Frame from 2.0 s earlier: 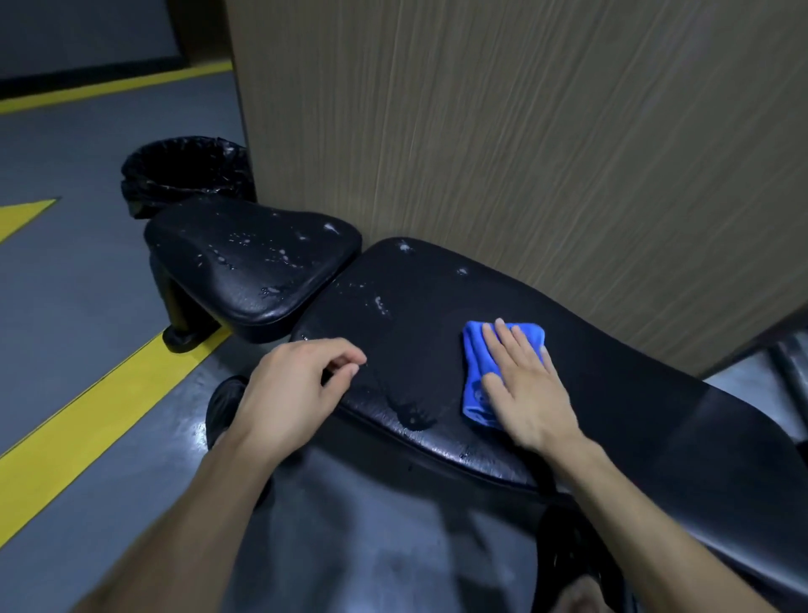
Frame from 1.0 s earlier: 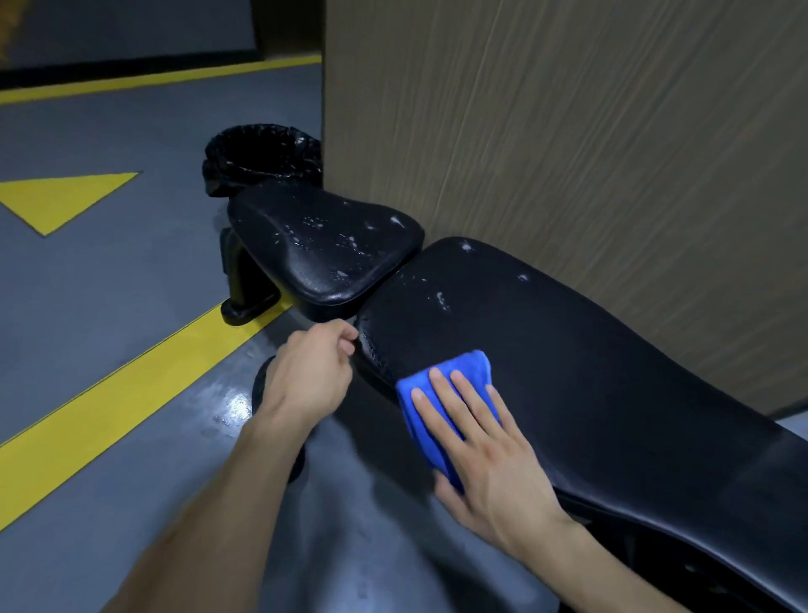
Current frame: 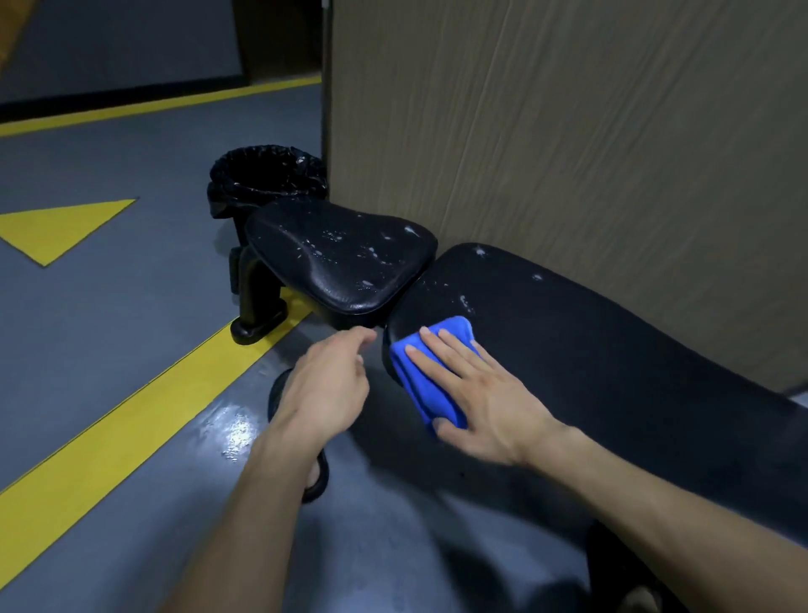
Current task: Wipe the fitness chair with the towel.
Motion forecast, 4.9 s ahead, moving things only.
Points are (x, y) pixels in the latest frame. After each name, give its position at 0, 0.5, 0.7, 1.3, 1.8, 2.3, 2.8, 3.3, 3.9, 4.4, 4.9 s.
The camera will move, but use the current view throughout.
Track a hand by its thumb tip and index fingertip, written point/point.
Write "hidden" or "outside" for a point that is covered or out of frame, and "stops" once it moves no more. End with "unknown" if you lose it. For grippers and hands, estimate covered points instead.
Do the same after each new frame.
blue towel: (433, 367) (523, 363) (513, 342) (571, 296) (554, 385) (504, 383) (465, 277) (453, 333) (426, 331) (439, 341) (431, 337)
left hand: (352, 356)/(373, 332) (395, 350)/(424, 335) (395, 326)/(429, 317) (393, 327)/(424, 321) (395, 358)/(427, 327) (382, 358)/(426, 329) (396, 319)/(421, 324) (384, 333)/(414, 336) (370, 340)/(400, 348) (356, 348)/(381, 356) (346, 345)/(375, 355)
right hand: (441, 422)/(414, 348) (504, 387)/(505, 327) (510, 358)/(501, 306) (563, 295)/(570, 270) (559, 410)/(538, 349) (479, 419)/(483, 346) (448, 285)/(455, 251) (454, 361)/(430, 317) (422, 385)/(405, 320) (426, 389)/(417, 321) (418, 371)/(417, 313)

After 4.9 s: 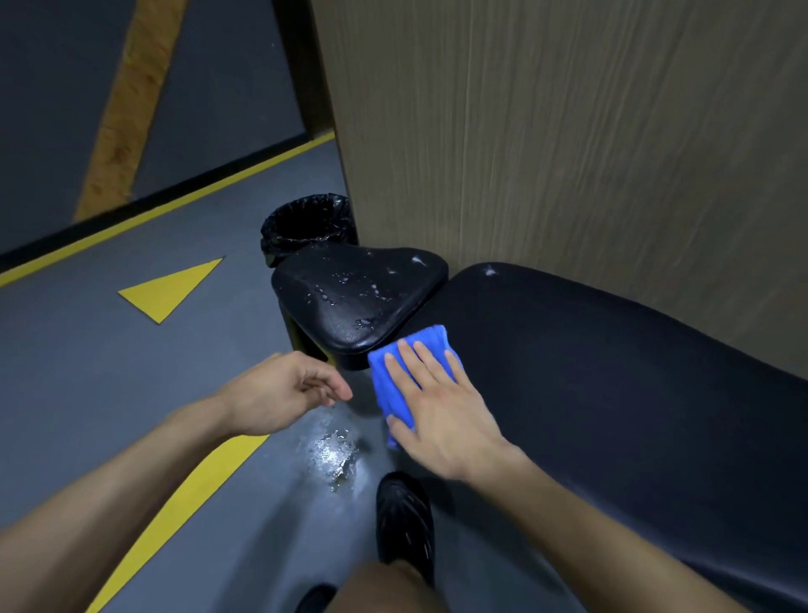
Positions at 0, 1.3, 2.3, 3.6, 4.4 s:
blue towel: (409, 375) (521, 269) (429, 322) (396, 247) (413, 254)
left hand: (320, 391)/(346, 399) (335, 295)/(355, 305) (313, 317)/(333, 309) (300, 290)/(317, 295) (297, 293)/(316, 295)
right hand: (393, 412)/(395, 352) (507, 270)/(517, 251) (408, 346)/(417, 305) (387, 249)/(388, 238) (404, 259)/(409, 238)

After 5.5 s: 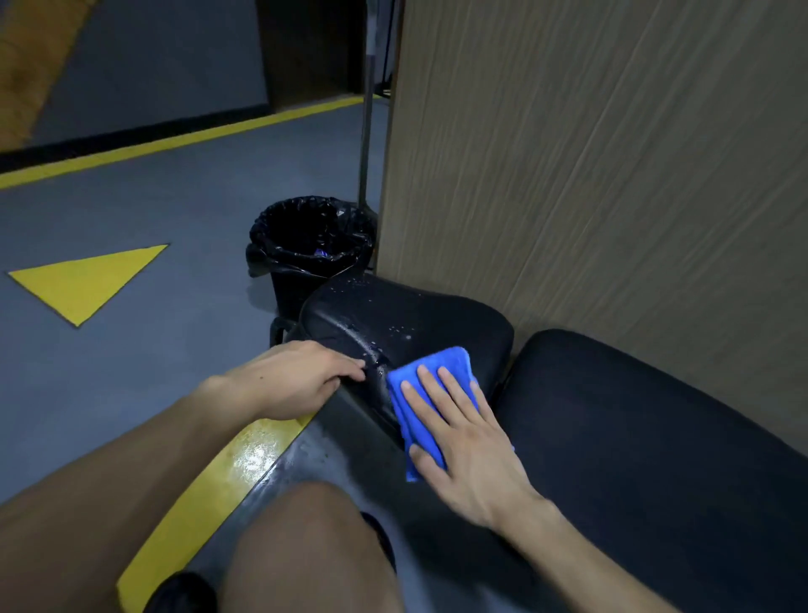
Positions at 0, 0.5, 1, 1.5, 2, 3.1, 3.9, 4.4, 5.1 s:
blue towel: (431, 402) (385, 389) (358, 366) (343, 359) (356, 378) (409, 289) (320, 313) (303, 306) (378, 279)
left hand: (336, 375)/(369, 373) (276, 343)/(311, 341) (232, 311)/(264, 304) (235, 311)/(270, 306) (263, 321)/(301, 317) (291, 315)/(324, 327) (264, 314)/(284, 331) (245, 311)/(259, 330) (250, 303)/(269, 321)
right hand: (417, 442)/(413, 383) (377, 452)/(352, 387) (361, 430)/(329, 370) (340, 422)/(315, 368) (372, 421)/(334, 391) (407, 292)/(400, 272) (327, 335)/(305, 304) (300, 315)/(291, 300) (374, 265)/(374, 275)

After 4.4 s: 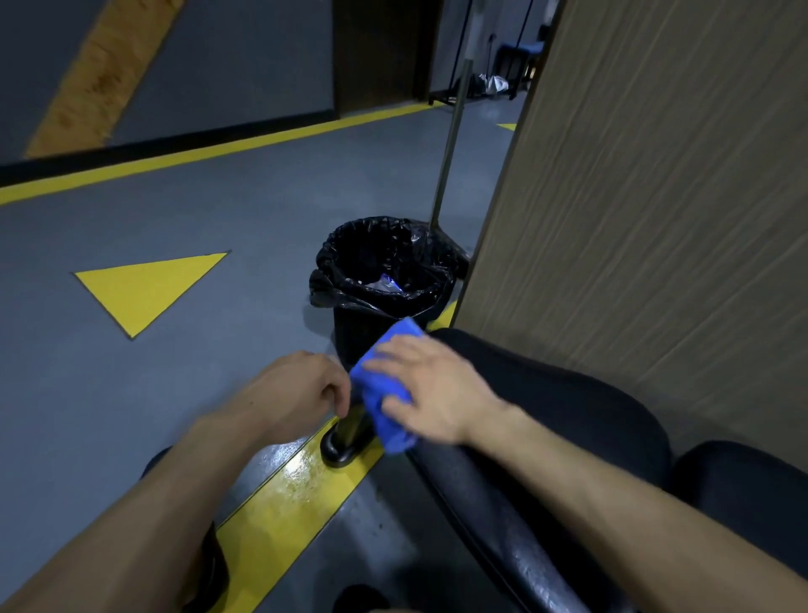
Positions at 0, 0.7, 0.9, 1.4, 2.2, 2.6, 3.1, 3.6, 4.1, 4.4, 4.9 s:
blue towel: (389, 382) (479, 345) (457, 341) (430, 344) (677, 465) (626, 382) (664, 426) (641, 407) (526, 350) (537, 351) (511, 348)
left hand: (320, 391)/(336, 419) (327, 382)/(350, 408) (317, 380)/(343, 403) (341, 408)/(370, 414) (440, 414)/(459, 398) (434, 402)/(463, 395) (430, 410)/(462, 389) (427, 407)/(463, 389) (423, 387)/(464, 382) (418, 391)/(460, 386) (410, 393)/(458, 388)
right hand: (388, 400)/(372, 368) (476, 327)/(473, 338) (456, 325)/(452, 331) (431, 342)/(421, 325) (679, 508)/(672, 446) (629, 381)/(645, 406) (701, 490)/(688, 506) (632, 423)/(662, 423) (521, 345)/(527, 344) (538, 350)/(529, 349) (507, 344)/(494, 333)

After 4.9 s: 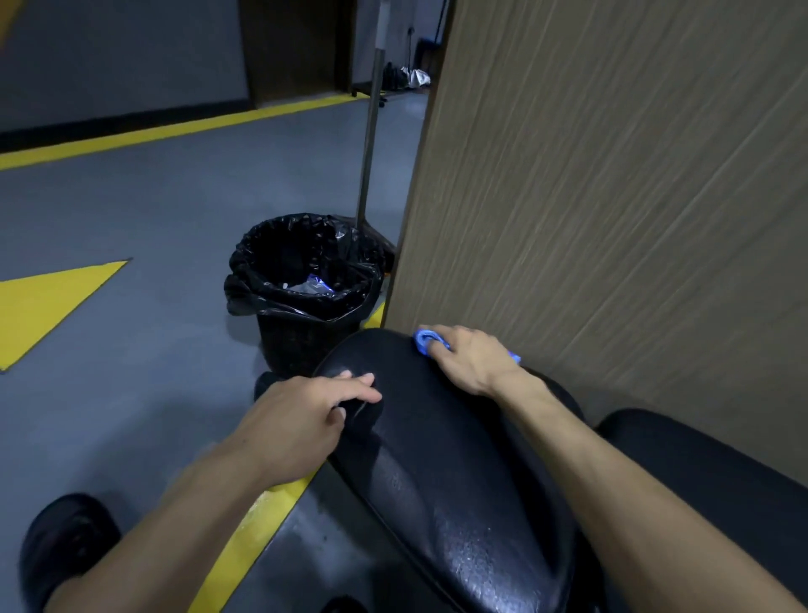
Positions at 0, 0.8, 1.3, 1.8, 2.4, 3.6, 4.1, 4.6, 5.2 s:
blue towel: (438, 343) (514, 373) (362, 333) (397, 335) (329, 456) (423, 548) (394, 503) (341, 441) (472, 552)
left hand: (333, 404)/(383, 392) (325, 401)/(363, 406) (319, 408)/(357, 409) (319, 409)/(356, 414) (153, 400)/(188, 397) (253, 475)/(301, 486) (240, 427)/(292, 450) (331, 357)/(372, 377) (361, 394)/(408, 387)
right hand: (433, 340)/(421, 329) (506, 369)/(497, 339) (343, 322)/(361, 336) (371, 322)/(384, 339) (339, 541)/(333, 517) outside (404, 595)/(358, 528) (342, 491)/(308, 448) outside/(453, 536)

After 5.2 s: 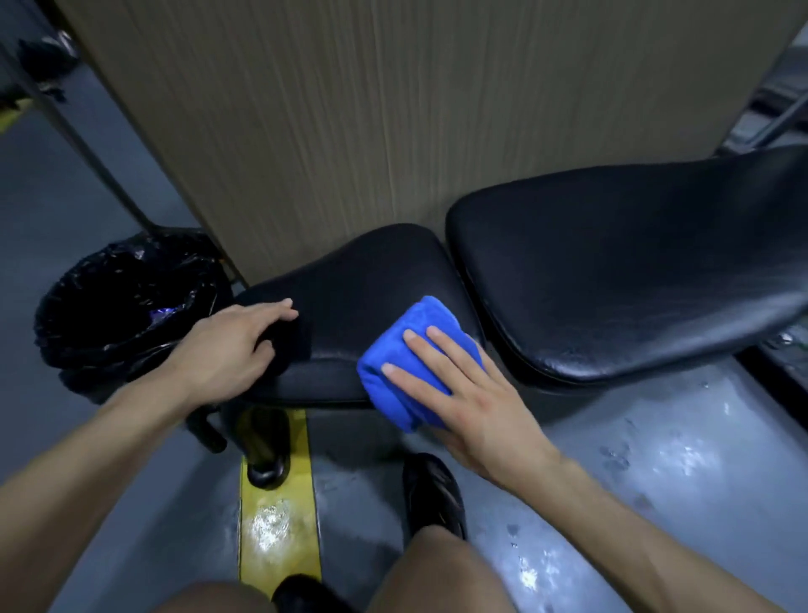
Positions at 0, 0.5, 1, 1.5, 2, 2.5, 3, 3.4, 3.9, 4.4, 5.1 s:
blue towel: (414, 360) (452, 363) (483, 406) (496, 397) (545, 343) (554, 361) (539, 363) (534, 340) (525, 312) (523, 313) (570, 349)
left hand: (264, 342)/(295, 308) (331, 370)/(318, 310) (323, 380)/(322, 311) (325, 383)/(321, 313) (322, 386)/(320, 316) (319, 386)/(319, 319) (386, 355)/(394, 317) (454, 341)/(463, 311) (448, 337)/(462, 309) stops
right hand: (435, 421)/(394, 361) (472, 418)/(453, 353) (475, 442)/(495, 387) (493, 398)/(487, 368) (543, 380)/(537, 321) (597, 276)/(586, 246) (541, 335)/(534, 323) (524, 416)/(515, 328) (503, 351)/(490, 285) (502, 354)/(486, 290) (538, 377)/(535, 325)

